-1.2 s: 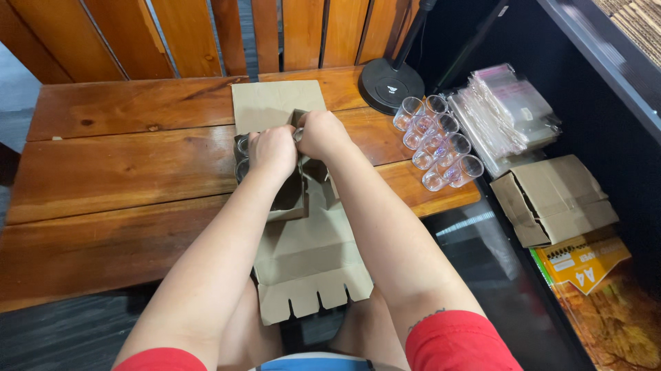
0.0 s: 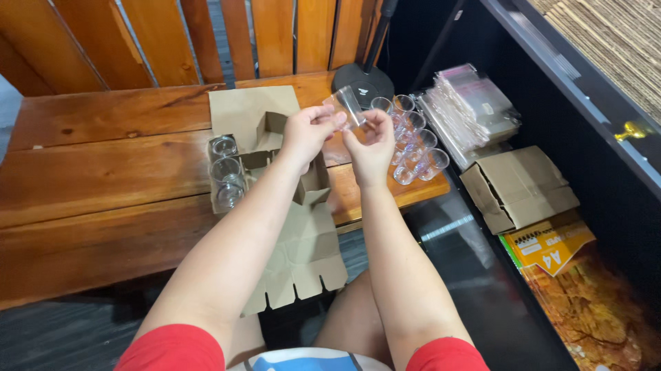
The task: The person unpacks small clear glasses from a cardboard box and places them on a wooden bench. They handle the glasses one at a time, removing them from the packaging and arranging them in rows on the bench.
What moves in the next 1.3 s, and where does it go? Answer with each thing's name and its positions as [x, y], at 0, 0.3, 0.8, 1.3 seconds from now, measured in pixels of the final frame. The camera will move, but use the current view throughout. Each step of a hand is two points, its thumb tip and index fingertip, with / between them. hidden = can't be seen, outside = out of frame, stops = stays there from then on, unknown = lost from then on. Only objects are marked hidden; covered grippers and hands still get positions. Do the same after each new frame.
small clear glass: [346, 108] [362, 120] [356, 124] [357, 115]
left hand: [345, 115]/[332, 108] [363, 134]/[352, 114] [361, 145]/[354, 125] [363, 128]/[354, 114]
right hand: [342, 127]/[365, 112] [354, 136]/[375, 125] [350, 139]/[365, 125] [340, 138]/[367, 121]

